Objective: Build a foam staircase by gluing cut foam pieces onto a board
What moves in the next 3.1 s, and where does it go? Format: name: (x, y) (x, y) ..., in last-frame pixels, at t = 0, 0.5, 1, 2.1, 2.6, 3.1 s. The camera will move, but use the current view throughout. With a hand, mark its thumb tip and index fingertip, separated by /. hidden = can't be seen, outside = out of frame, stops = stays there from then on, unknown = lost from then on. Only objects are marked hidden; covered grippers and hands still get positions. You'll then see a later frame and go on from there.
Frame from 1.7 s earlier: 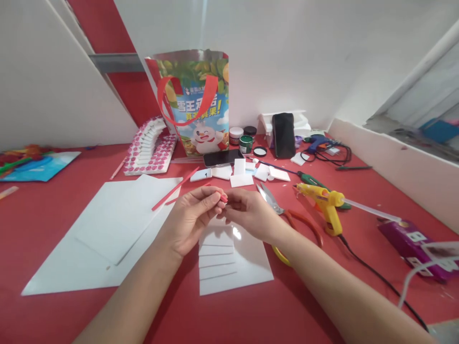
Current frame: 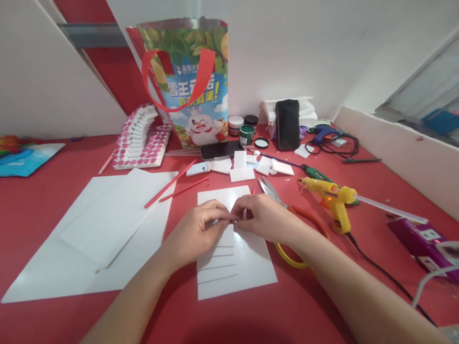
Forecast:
small red piece: (235, 221) (232, 220) (232, 220) (229, 206) (224, 204) (224, 203)
left hand: (229, 220)/(243, 220) (229, 219)/(230, 225) (229, 221)/(229, 226) (226, 206)/(229, 209) (227, 210)/(224, 204) (224, 207)/(224, 209)
right hand: (239, 223)/(235, 224) (240, 224)/(233, 225) (240, 223)/(234, 226) (227, 211)/(233, 214) (224, 206)/(230, 209) unknown

